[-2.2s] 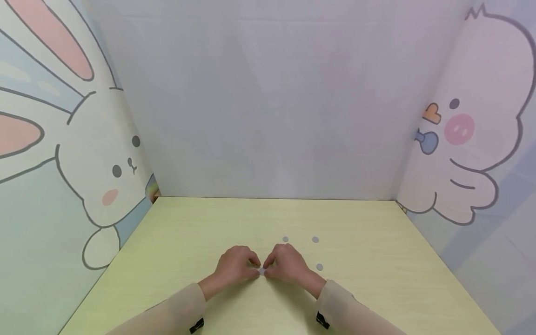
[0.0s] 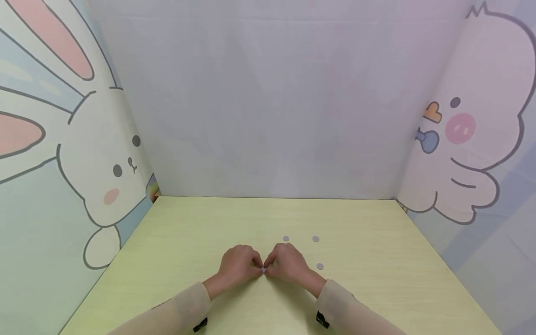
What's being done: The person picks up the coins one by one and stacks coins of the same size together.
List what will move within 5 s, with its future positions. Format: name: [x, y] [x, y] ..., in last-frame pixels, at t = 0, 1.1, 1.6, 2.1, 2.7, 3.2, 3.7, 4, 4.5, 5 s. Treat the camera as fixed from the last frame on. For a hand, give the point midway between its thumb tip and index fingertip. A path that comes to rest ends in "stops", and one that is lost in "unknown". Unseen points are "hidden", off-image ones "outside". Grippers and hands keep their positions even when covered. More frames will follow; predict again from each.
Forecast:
right hand: [264, 274] [309, 241] [317, 241] stops

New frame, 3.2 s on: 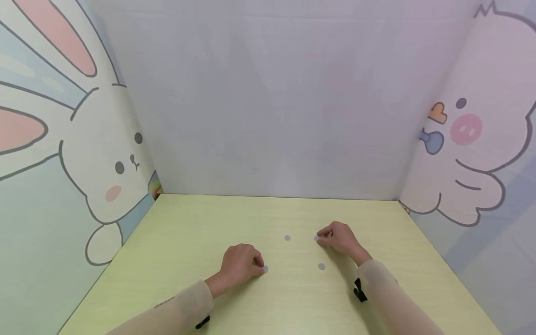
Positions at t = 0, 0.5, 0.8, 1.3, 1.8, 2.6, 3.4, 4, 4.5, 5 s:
small silver coin: [317, 238] [317, 238] [317, 238] [316, 237] [317, 238] [310, 245] [287, 261] [275, 267] [269, 267] [266, 269]
right hand: [319, 241] [319, 242] [319, 241] [319, 241] [319, 242] [312, 249] [289, 263] [275, 270] [270, 271] [268, 271]

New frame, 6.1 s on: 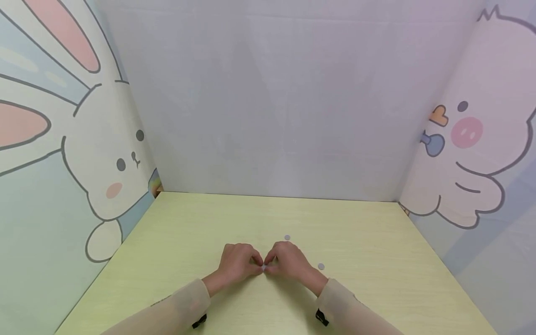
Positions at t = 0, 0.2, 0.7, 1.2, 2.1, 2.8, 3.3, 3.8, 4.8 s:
right hand: [265, 271] [265, 271] [271, 271] [268, 272] [268, 272] [268, 272] [268, 272] [268, 273] [277, 267]

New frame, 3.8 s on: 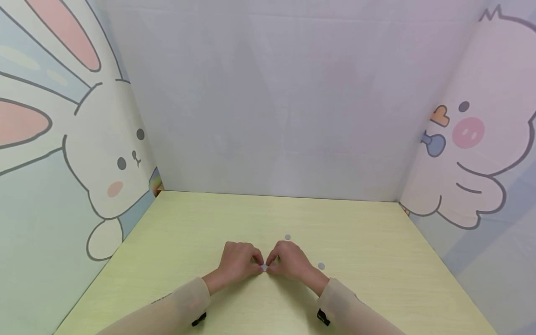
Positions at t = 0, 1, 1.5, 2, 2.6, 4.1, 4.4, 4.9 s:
small silver coin: [287, 237] [287, 237] [287, 237] [287, 237] [287, 237] [289, 239] [290, 241] [292, 247]
right hand: [267, 272] [276, 266] [288, 251] [293, 243] [291, 240] [289, 242] [291, 245] [293, 251]

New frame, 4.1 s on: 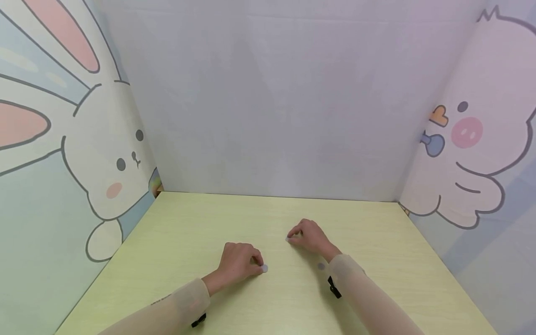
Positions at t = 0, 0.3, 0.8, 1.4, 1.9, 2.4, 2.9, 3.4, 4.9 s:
small silver coin: [288, 239] [289, 242] [292, 247] [294, 256] [296, 261] [296, 266] stops
left hand: [263, 273] [263, 273] [262, 273] [263, 273] [263, 273] [263, 273] [263, 273] [262, 273] [275, 268]
right hand: [288, 242] [290, 245] [293, 251] [296, 259] [297, 265] [298, 271] stops

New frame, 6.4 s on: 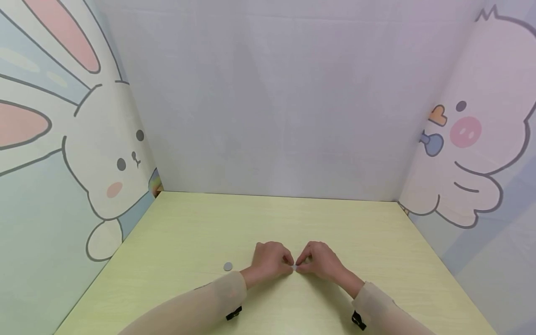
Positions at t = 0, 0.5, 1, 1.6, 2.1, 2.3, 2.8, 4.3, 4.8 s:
small silver coin: hidden hidden hidden [321, 265] [321, 265] [321, 265] [321, 265] [318, 267] [310, 267]
right hand: [297, 273] [297, 273] [303, 268] [322, 267] [323, 269] [322, 269] [322, 269] [319, 271] [312, 271]

